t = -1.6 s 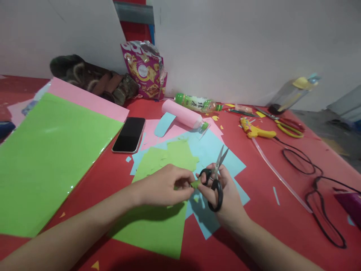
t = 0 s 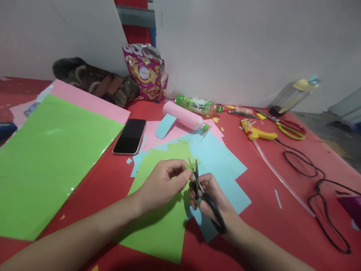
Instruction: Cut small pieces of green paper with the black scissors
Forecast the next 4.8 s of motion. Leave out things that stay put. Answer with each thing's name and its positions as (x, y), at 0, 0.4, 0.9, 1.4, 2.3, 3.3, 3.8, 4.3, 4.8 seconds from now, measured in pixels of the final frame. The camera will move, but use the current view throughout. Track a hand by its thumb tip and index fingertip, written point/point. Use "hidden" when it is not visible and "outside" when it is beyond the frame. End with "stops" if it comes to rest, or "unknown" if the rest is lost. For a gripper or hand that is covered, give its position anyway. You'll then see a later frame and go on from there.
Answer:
small green paper piece: (192, 169) (193, 171) (193, 172) (193, 172) (192, 171) (188, 172) (185, 174) (187, 186) (189, 203)
left hand: (189, 172)/(189, 184) (193, 174)/(190, 187) (192, 174)/(189, 188) (194, 174)/(191, 190) (190, 173)/(187, 187) (184, 175)/(177, 185) (181, 178)/(174, 187) (178, 191)/(173, 198) (180, 205)/(174, 207)
right hand: (202, 201)/(198, 188) (203, 201)/(200, 188) (205, 201)/(201, 190) (201, 200)/(200, 189) (204, 202)/(201, 191) (200, 208)/(199, 193) (195, 210)/(197, 193) (199, 206)/(202, 181) (187, 207)/(201, 183)

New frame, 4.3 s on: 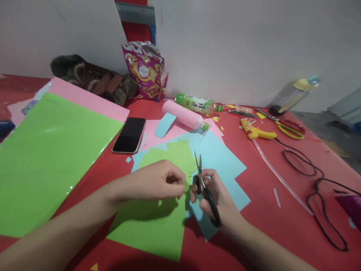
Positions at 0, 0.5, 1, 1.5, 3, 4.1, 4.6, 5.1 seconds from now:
black-handled scissors: (201, 182) (201, 187) (215, 175) (203, 178) (198, 185) (198, 184) (197, 186) (195, 187)
small green paper piece: (186, 185) (189, 202) (199, 184) (191, 174) (192, 170) (191, 171) (189, 171) (186, 174)
left hand: (178, 190)/(172, 197) (179, 204)/(174, 206) (195, 191)/(191, 203) (187, 173)/(184, 186) (190, 174)/(189, 191) (188, 173)/(185, 189) (186, 175)/(180, 188) (182, 177)/(175, 188)
right hand: (198, 204)/(202, 179) (187, 205)/(200, 182) (199, 184)/(214, 172) (201, 188)/(203, 175) (203, 199)/(198, 189) (201, 203)/(199, 190) (201, 206)/(198, 191) (199, 208)/(197, 193)

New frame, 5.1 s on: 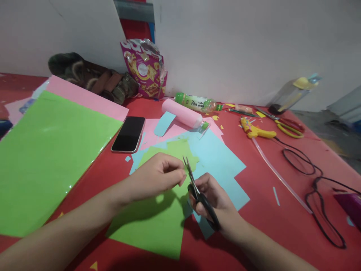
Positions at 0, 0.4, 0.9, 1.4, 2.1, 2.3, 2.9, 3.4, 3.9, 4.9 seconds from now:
black-handled scissors: (194, 185) (191, 188) (191, 191) (200, 180) (204, 186) (211, 180) (217, 175) (203, 179) (195, 184) (196, 185)
small green paper piece: (186, 172) (182, 173) (180, 173) (183, 179) (190, 201) (192, 195) (199, 183) (191, 175) (189, 170) (190, 171)
left hand: (181, 175)/(175, 187) (176, 177)/(168, 188) (175, 177)/(168, 188) (175, 184)/(169, 194) (181, 205)/(174, 207) (184, 199)/(181, 210) (195, 190)/(192, 205) (187, 174)/(182, 187) (185, 172)/(182, 186) (187, 173)/(186, 187)
right hand: (198, 206)/(196, 191) (193, 210)/(194, 192) (188, 210)/(194, 193) (205, 196)/(199, 178) (186, 207)/(200, 180) (192, 192)/(206, 175) (198, 184)/(214, 173) (195, 188)/(202, 176) (194, 199)/(196, 187) (195, 198)/(197, 190)

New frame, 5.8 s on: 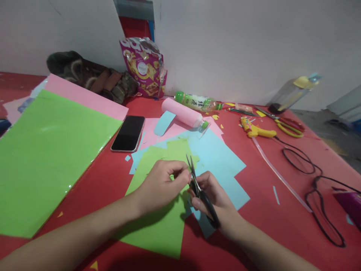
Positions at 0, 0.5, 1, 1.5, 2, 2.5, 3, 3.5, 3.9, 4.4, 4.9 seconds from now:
black-handled scissors: (196, 183) (195, 184) (193, 187) (191, 189) (200, 179) (199, 182) (209, 174) (203, 176) (196, 182) stops
small green paper piece: (190, 169) (188, 170) (185, 173) (180, 174) (185, 186) (189, 197) (196, 186) (191, 175) (190, 168) stops
left hand: (187, 171)/(183, 186) (184, 172)/(176, 185) (179, 176)/(169, 185) (176, 177)/(170, 189) (174, 192)/(170, 201) (179, 199)/(176, 209) (194, 190)/(184, 200) (187, 172)/(184, 185) stops
right hand: (194, 200)/(196, 189) (192, 201)/(196, 189) (189, 203)/(194, 191) (186, 205)/(192, 191) (189, 199)/(200, 178) (187, 200)/(200, 180) (194, 188)/(211, 174) (198, 190)/(203, 176) (201, 201)/(197, 185) stops

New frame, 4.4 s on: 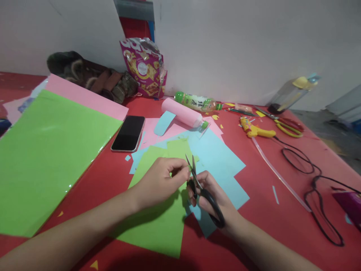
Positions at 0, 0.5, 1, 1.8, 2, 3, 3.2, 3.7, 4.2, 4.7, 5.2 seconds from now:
black-handled scissors: (196, 181) (196, 181) (196, 181) (196, 181) (196, 181) (193, 185) (198, 178) (198, 185) (207, 176) (210, 174) (198, 182)
small green paper piece: (190, 168) (190, 168) (190, 168) (190, 168) (189, 168) (185, 172) (186, 176) (188, 200) (192, 192) (196, 183) (189, 169)
left hand: (186, 170)/(181, 183) (187, 169)/(182, 184) (188, 170)/(185, 184) (187, 169)/(183, 185) (186, 169)/(181, 184) (180, 174)/(170, 182) (179, 181)/(170, 186) (179, 203)/(172, 204) (186, 195)/(179, 205) (190, 190)/(181, 197) (184, 172)/(178, 185)
right hand: (202, 200)/(197, 186) (200, 199)/(197, 187) (201, 196)/(198, 186) (200, 198)/(197, 187) (201, 199)/(197, 187) (195, 200)/(195, 188) (199, 192)/(199, 181) (185, 209)/(198, 183) (192, 190)/(207, 177) (196, 184)/(210, 173) (201, 198)/(199, 184)

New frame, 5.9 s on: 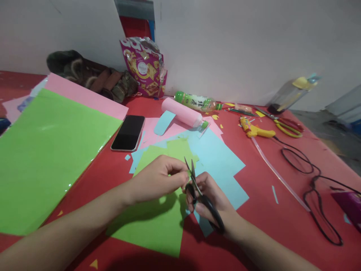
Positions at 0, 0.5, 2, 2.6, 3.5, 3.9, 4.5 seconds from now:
black-handled scissors: (194, 184) (194, 184) (211, 170) (209, 173) (212, 171) (208, 172) (207, 170)
small green paper piece: (188, 174) (188, 174) (190, 179) (194, 188) (197, 188) (196, 183) (195, 183)
left hand: (184, 177)/(176, 189) (183, 177)/(177, 189) (184, 183)/(181, 195) (189, 189)/(188, 201) (196, 185)/(192, 190) (195, 183)/(192, 190) (190, 176)/(188, 183)
right hand: (197, 207)/(196, 189) (197, 205)/(197, 190) (197, 183)/(210, 170) (195, 187)/(208, 171) (198, 186)/(208, 170) (194, 185)/(207, 170) (195, 182)/(207, 167)

